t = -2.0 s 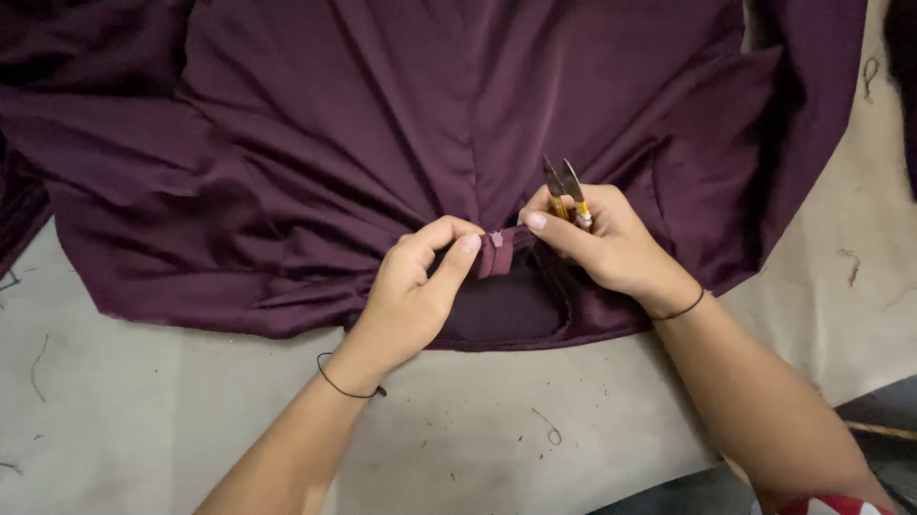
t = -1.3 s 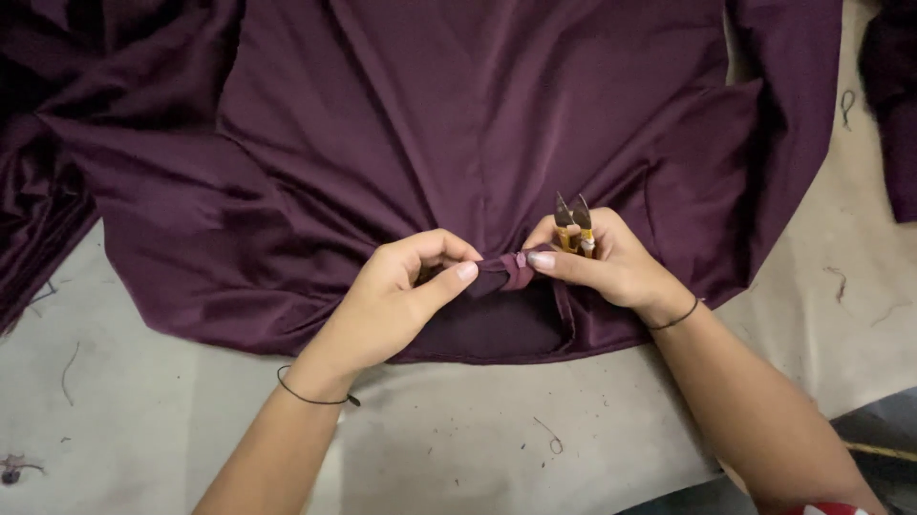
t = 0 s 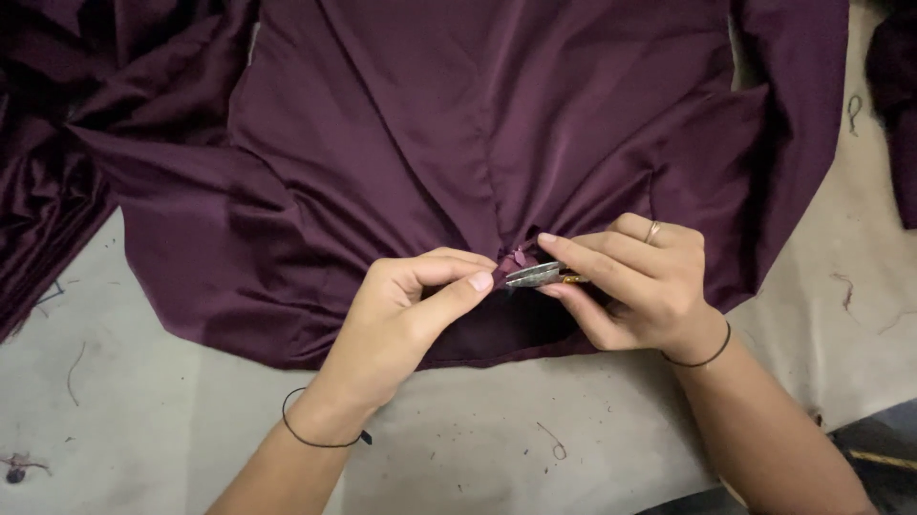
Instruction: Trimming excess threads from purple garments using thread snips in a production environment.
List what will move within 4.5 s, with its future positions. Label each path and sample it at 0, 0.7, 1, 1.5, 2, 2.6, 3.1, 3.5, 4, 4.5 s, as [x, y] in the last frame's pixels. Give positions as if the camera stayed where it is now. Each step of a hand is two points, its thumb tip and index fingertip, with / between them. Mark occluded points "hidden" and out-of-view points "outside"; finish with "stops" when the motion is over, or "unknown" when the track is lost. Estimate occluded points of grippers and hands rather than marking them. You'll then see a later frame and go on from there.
purple long-sleeved top: [494, 143] [498, 143] [497, 141] [497, 137] [497, 137] [496, 132] [503, 132] [507, 85] [528, 65] [518, 68]
yellow thread snips: [547, 275] [544, 283] [544, 284] [581, 257] [567, 250] [583, 226] [595, 212] [524, 352] [531, 358] [603, 243]
left hand: [490, 280]/[509, 282] [491, 281]/[518, 286] [495, 281]/[521, 286] [486, 279]/[508, 282] [462, 289]/[460, 245] [448, 313]/[401, 300] [454, 314]/[474, 285] [412, 242]/[420, 210] [386, 251]/[368, 226] [354, 261]/[349, 223]
right hand: [552, 276]/[542, 243] [550, 279]/[537, 249] [546, 280]/[534, 254] [560, 280]/[556, 234] [533, 243]/[533, 241] [548, 220]/[554, 223] [561, 201]/[558, 201] [511, 354]/[497, 300] [496, 351]/[497, 297] [546, 242]/[594, 267]

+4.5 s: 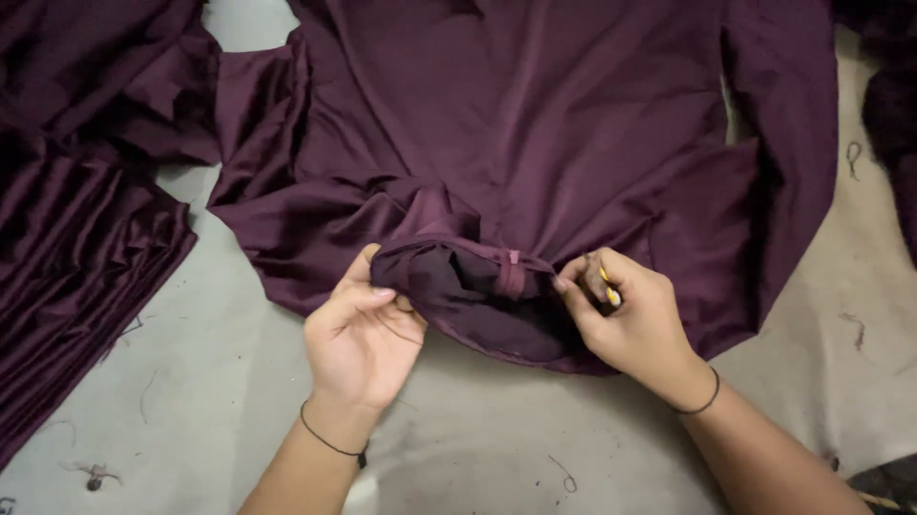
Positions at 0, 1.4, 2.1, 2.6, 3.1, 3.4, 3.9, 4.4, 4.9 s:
purple long-sleeved top: [523, 136] [517, 120] [515, 100] [520, 99] [512, 121] [516, 139] [495, 153] [477, 166] [469, 195]
yellow thread snips: [605, 283] [699, 232] [710, 225] [707, 224] [638, 331] [846, 180] [731, 248] [603, 324] [525, 341]
left hand: [384, 299]/[380, 266] [536, 368]/[517, 335] [546, 413]/[502, 335] [538, 414]/[524, 343] [568, 492]/[566, 441] [563, 380]/[563, 347] [566, 407]/[562, 398] [451, 295]/[424, 238] [425, 282]/[411, 276]
right hand: [554, 282]/[597, 305] [616, 238]/[676, 272] [663, 248]/[700, 246] [661, 241]/[701, 245] [591, 361]/[616, 367] [813, 135]/[825, 197] [891, 158]/[895, 154] [559, 318]/[601, 338] [448, 376]/[478, 328]

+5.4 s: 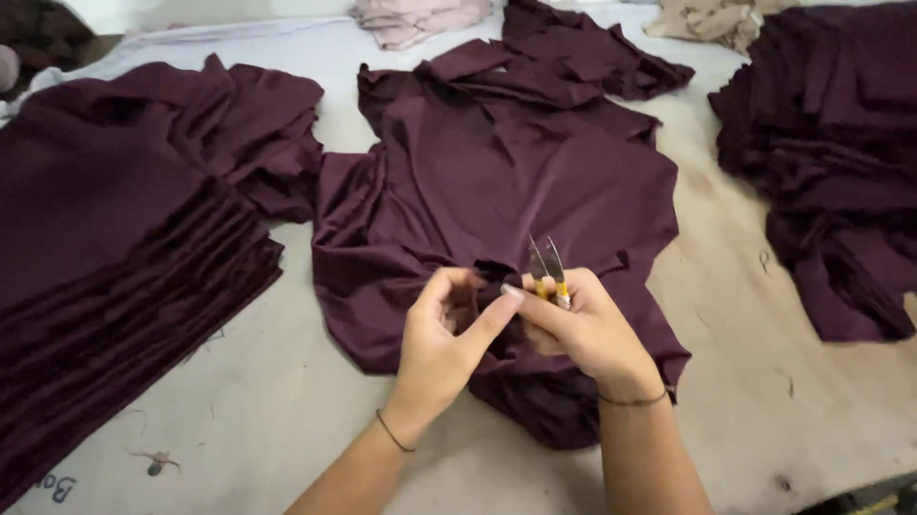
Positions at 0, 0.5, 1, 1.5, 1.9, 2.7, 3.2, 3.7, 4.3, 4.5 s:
yellow thread snips: [550, 278] [619, 274] [603, 264] [607, 273] [576, 286] [621, 270] [609, 268] [567, 276] [550, 315] [545, 315]
left hand: [518, 299]/[490, 285] [464, 278]/[487, 280] [508, 329]/[487, 272] [491, 326]/[471, 262] [509, 327]/[476, 269] [474, 293]/[491, 299] [507, 308]/[502, 266] [507, 320]/[521, 317] [477, 295]/[500, 303] [479, 294]/[503, 304]
right hand: [512, 296]/[526, 321] [561, 292]/[533, 277] [561, 261]/[529, 234] [547, 282]/[544, 288] [509, 308]/[530, 299] [603, 279]/[592, 282] [576, 288]/[594, 301] [536, 287]/[549, 302] [538, 318]/[539, 320] [532, 322]/[535, 320]

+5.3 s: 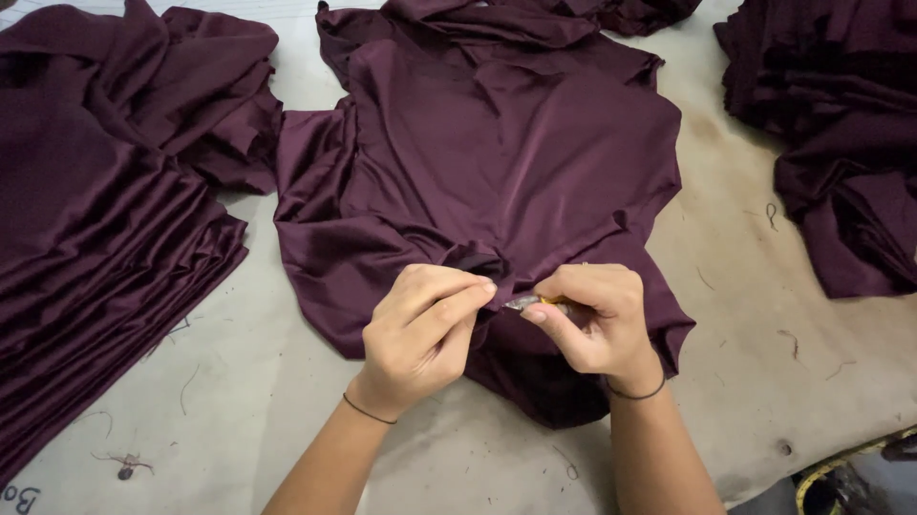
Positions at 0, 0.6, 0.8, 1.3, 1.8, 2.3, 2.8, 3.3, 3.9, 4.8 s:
purple long-sleeved top: [504, 186] [495, 193] [487, 202] [485, 199] [517, 193] [505, 200] [509, 197] stops
yellow thread snips: [536, 302] [538, 300] [569, 292] [624, 213] [704, 219] [769, 224] [748, 218] [541, 252] [544, 274] [540, 284]
left hand: [469, 281]/[495, 293] [503, 296]/[497, 285] [495, 298]/[502, 296] unknown
right hand: [529, 305]/[538, 312] [499, 344]/[513, 266] [532, 287]/[531, 278] [591, 217]/[618, 249] [793, 209]/[783, 229] [754, 213]/[755, 212] [739, 210]/[734, 224] [512, 253]/[514, 256] [529, 251]/[522, 273] [527, 278]/[514, 291]

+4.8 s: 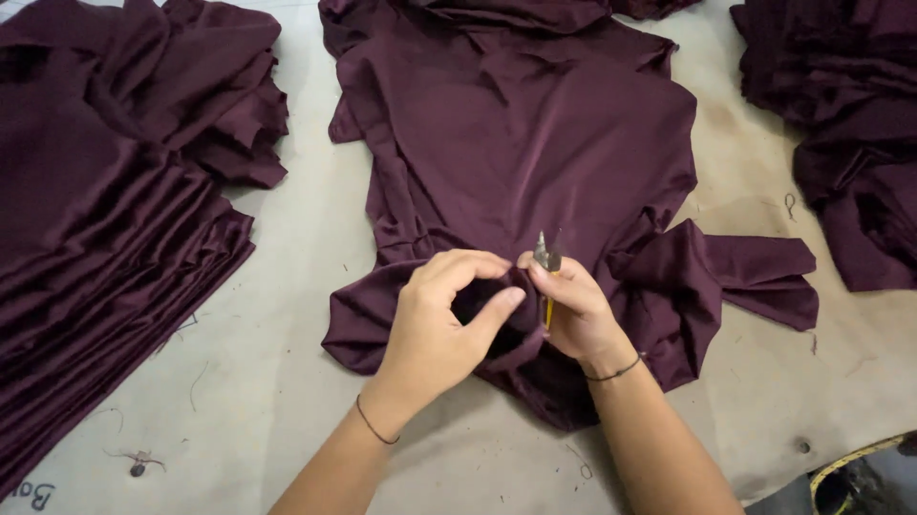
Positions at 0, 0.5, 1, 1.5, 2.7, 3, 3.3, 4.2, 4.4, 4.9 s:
yellow thread snips: [546, 275] [558, 268] [552, 253] [530, 277] [574, 276] [599, 251] [530, 279] hidden hidden hidden
left hand: [520, 291]/[510, 274] [509, 287]/[499, 276] [500, 274]/[493, 268] [498, 273]/[493, 265] [516, 293]/[522, 279] [507, 290]/[512, 278] [484, 281]/[489, 268] [495, 294]/[506, 280] stops
right hand: [532, 268]/[520, 282] [518, 269]/[512, 274] [570, 250]/[516, 238] [511, 283]/[517, 255] [518, 280]/[519, 275] [569, 246]/[546, 242] [522, 276]/[508, 272] [521, 282]/[508, 300] [524, 279]/[513, 306] [528, 277]/[517, 301]

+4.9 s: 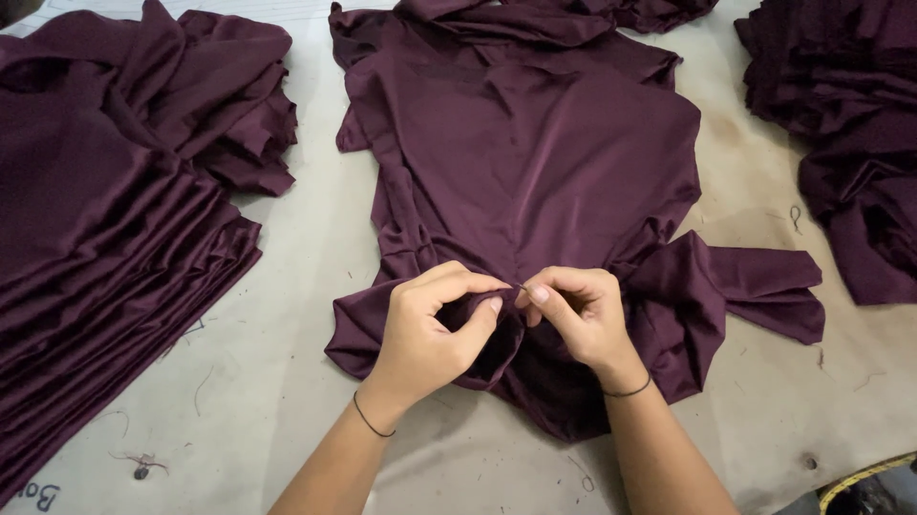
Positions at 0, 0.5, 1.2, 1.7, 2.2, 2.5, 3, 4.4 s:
purple long-sleeved top: [523, 197] [520, 198] [523, 199] [526, 199] [524, 205] [519, 212] [528, 210] [516, 299]
yellow thread snips: hidden [556, 281] [618, 253] [605, 251] [694, 222] [779, 275] [794, 374] hidden
left hand: [498, 299]/[509, 286] [489, 295]/[505, 267] [480, 296]/[482, 266] [447, 271]/[451, 259] [68, 272]/[28, 271] [337, 259]/[266, 183] [474, 357]/[468, 340] [437, 125]/[425, 30]
right hand: [528, 283]/[517, 307] [531, 289]/[516, 274] [582, 243]/[582, 246] [567, 243]/[566, 228] [673, 209]/[655, 213] [802, 252]/[772, 238] [780, 377]/[789, 346] outside

